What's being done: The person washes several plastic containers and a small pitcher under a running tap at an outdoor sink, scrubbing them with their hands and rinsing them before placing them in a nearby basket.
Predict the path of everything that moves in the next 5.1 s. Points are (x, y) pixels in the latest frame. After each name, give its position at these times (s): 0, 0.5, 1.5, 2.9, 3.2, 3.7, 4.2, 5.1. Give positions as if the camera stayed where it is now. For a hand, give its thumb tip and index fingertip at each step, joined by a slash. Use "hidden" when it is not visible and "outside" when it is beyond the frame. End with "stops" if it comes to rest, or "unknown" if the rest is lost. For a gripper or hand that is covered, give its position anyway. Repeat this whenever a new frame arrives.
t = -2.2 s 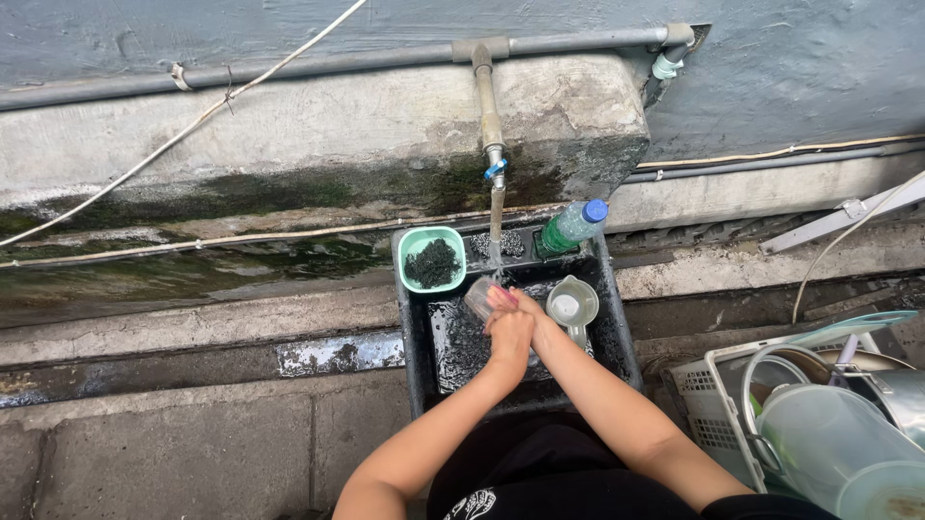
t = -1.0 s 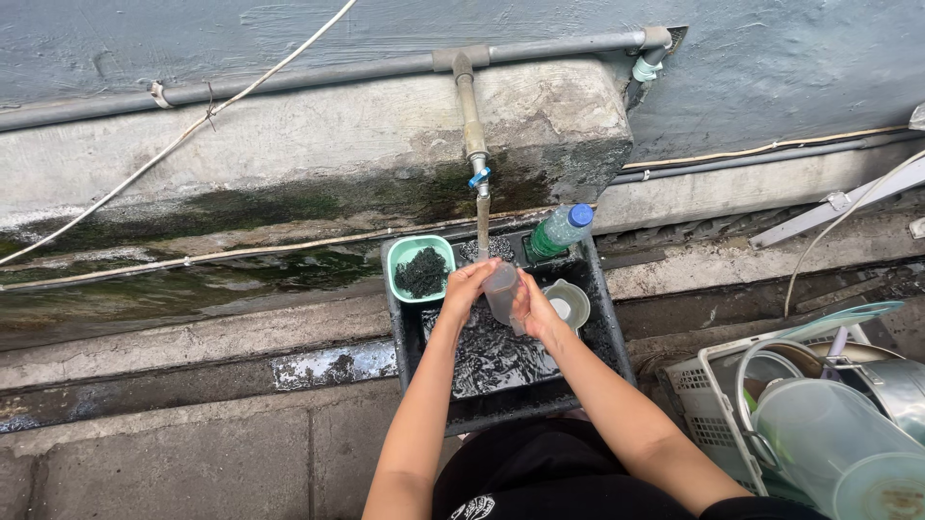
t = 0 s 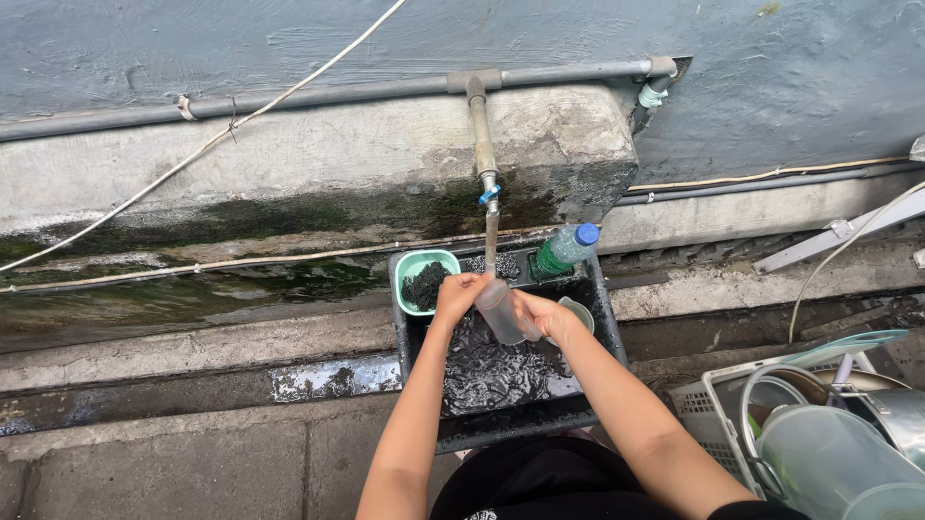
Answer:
left hand: (489, 276)/(489, 283) (470, 270)/(491, 275) (481, 284)/(499, 283) (473, 285)/(489, 293) (467, 298)/(497, 316) (464, 305)/(505, 319) (460, 304)/(472, 314) (460, 303)/(464, 320)
right hand: (505, 286)/(502, 298) (502, 272)/(494, 290) (505, 278)/(495, 285) (480, 295)/(490, 293) (480, 288)/(494, 290) (482, 291)/(494, 289) (479, 307)/(491, 302) (493, 299)/(496, 277)

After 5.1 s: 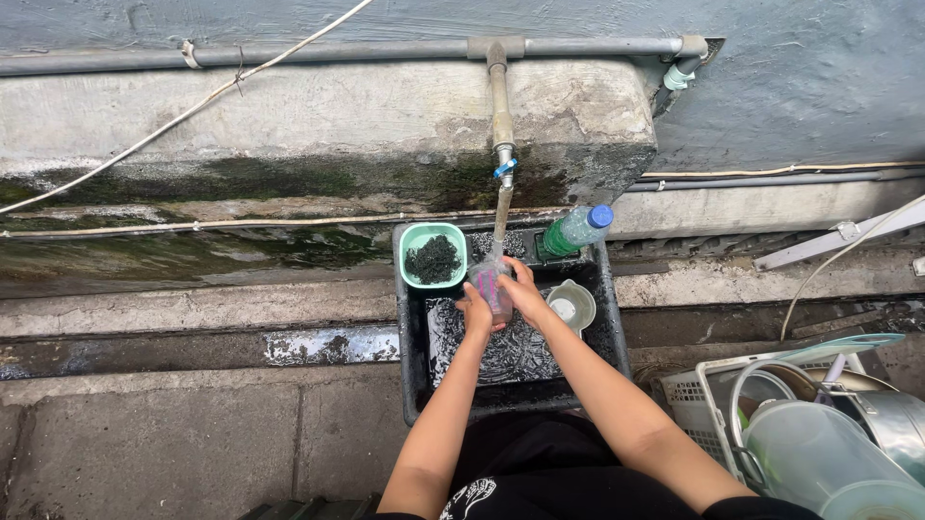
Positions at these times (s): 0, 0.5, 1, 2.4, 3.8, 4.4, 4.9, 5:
clear plastic measuring cup: (491, 289) (492, 289) (496, 289) (519, 294) (521, 291) (523, 295) (517, 283) (513, 280)
left hand: (467, 281)/(468, 299) (470, 283)/(465, 299) (478, 281)/(469, 290) (485, 270)/(495, 271) (485, 267)/(499, 273) (496, 268)/(505, 279) (482, 272)/(495, 276) (482, 269)/(493, 272)
right hand: (500, 279)/(505, 257) (497, 279)/(499, 259) (495, 273)/(506, 258) (522, 311)/(536, 268) (541, 280)/(503, 308) (544, 284)/(507, 314) (533, 261)/(531, 271) (526, 255)/(532, 260)

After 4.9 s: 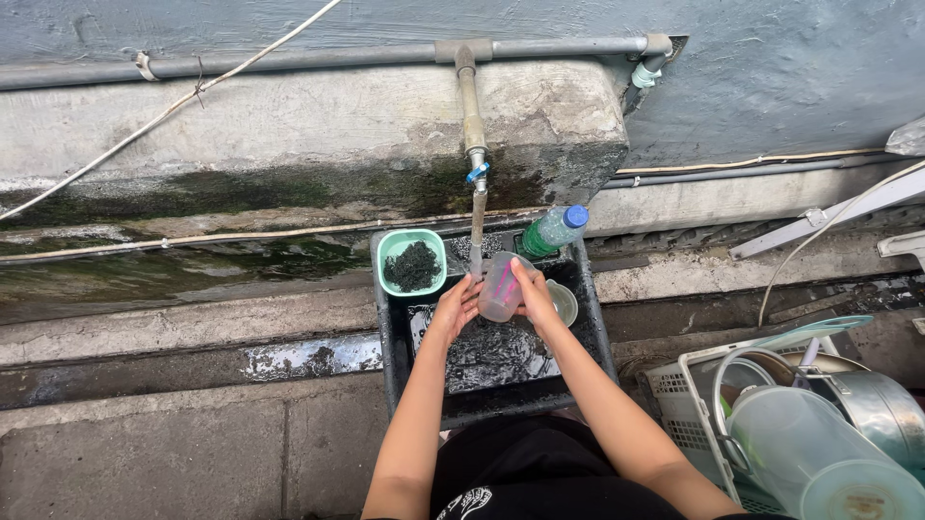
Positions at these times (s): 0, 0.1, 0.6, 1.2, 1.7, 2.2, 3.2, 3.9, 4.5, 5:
clear plastic measuring cup: (502, 286) (497, 283) (488, 269) (471, 275) (475, 275) (478, 280) (477, 304) stops
left hand: (466, 277)/(479, 280) (466, 274)/(477, 276) (478, 273)/(485, 266) (465, 285)/(458, 272) (474, 283)/(452, 265) (488, 304)/(448, 273) (489, 332)/(471, 309) (492, 331)/(465, 306) (491, 334)/(462, 301) (487, 329)/(452, 300)
right hand: (515, 264)/(515, 273) (508, 258)/(514, 262) (514, 245)/(508, 235) (487, 259)/(487, 258) (506, 247)/(483, 256) (499, 273)/(490, 268) (472, 283)/(472, 276) (471, 270)/(475, 276) (475, 259)/(471, 275) (461, 269)/(467, 291)

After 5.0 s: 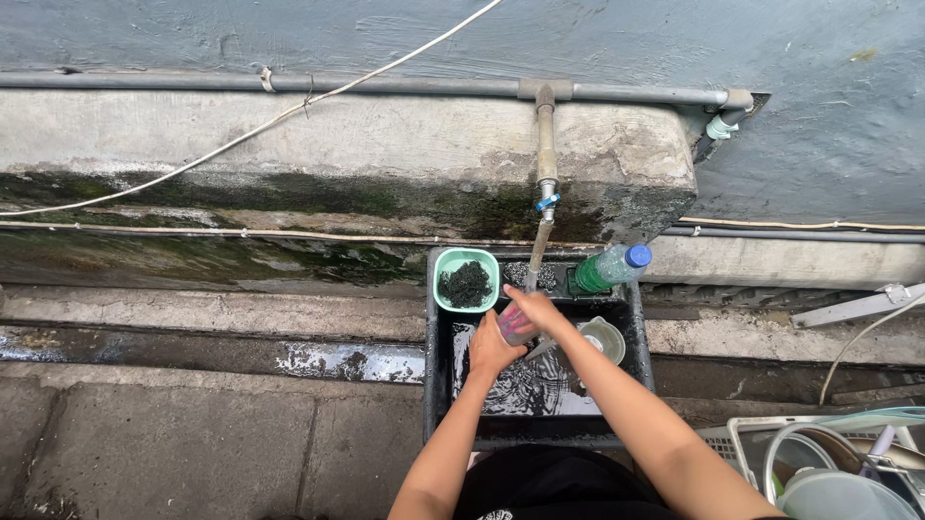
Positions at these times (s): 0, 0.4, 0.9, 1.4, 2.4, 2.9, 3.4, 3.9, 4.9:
clear plastic measuring cup: (517, 324) (514, 322) (522, 324) (523, 318) (527, 318) (543, 317) (543, 318) (533, 324) (534, 329)
left hand: (526, 352)/(495, 318) (529, 348)/(496, 321) (531, 351)/(499, 315) (537, 344)/(504, 318) (522, 283)/(535, 296) (551, 280)/(564, 288) (546, 281)/(550, 290) (536, 294)/(553, 310) (517, 305)/(538, 307)
right hand: (507, 289)/(510, 312) (500, 301)/(514, 321) (505, 297)/(506, 330) (511, 281)/(525, 306) (548, 280)/(543, 307) (564, 293)/(561, 308) (560, 297)/(565, 310) (548, 282)/(545, 302) (523, 286)/(518, 286)

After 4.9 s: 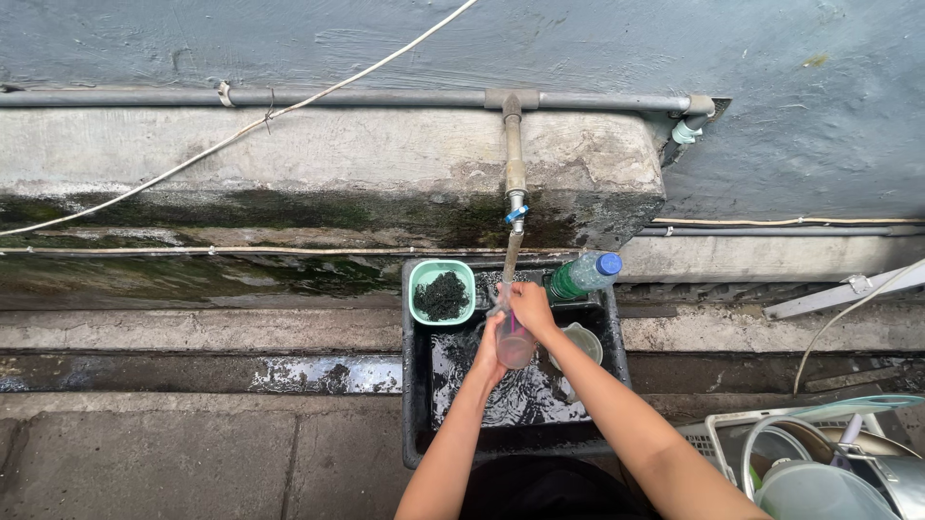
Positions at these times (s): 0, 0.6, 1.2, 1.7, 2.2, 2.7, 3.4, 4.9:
clear plastic measuring cup: (515, 337) (507, 332) (495, 339) (502, 342) (498, 331) stops
left hand: (497, 313)/(518, 314) (487, 310)/(515, 314) (478, 317)/(510, 325) (481, 320)/(509, 317) (477, 325)/(504, 315) (476, 331)/(503, 316) (476, 326)/(502, 316) (473, 325)/(493, 334)
right hand: (502, 294)/(498, 294) (490, 286)/(501, 302) (512, 281)/(495, 280) (490, 321)/(487, 306) (490, 337)/(498, 315) (486, 340)/(499, 317) (488, 337)/(497, 316) (496, 309)/(489, 310)

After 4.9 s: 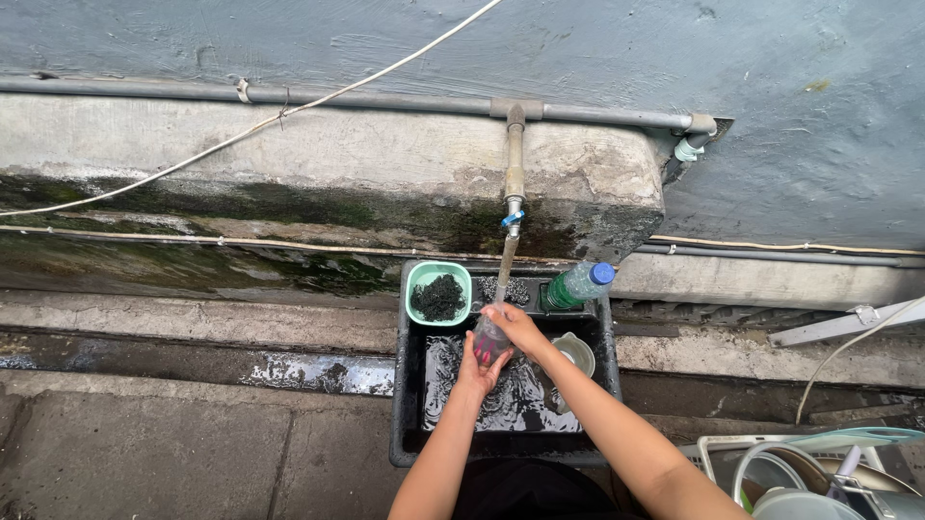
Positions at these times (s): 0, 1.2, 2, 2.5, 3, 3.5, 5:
left hand: (467, 326)/(488, 337) (462, 327)/(483, 343) (469, 328)/(487, 344) (461, 323)/(478, 340) (459, 326)/(476, 347) (470, 322)/(492, 332) (480, 316)/(500, 314)
right hand: (490, 312)/(484, 312) (497, 308)/(484, 302) (493, 315)/(487, 309) (507, 289)/(494, 287) (500, 298)/(484, 301) (489, 314)/(487, 301) (481, 301)/(481, 300)

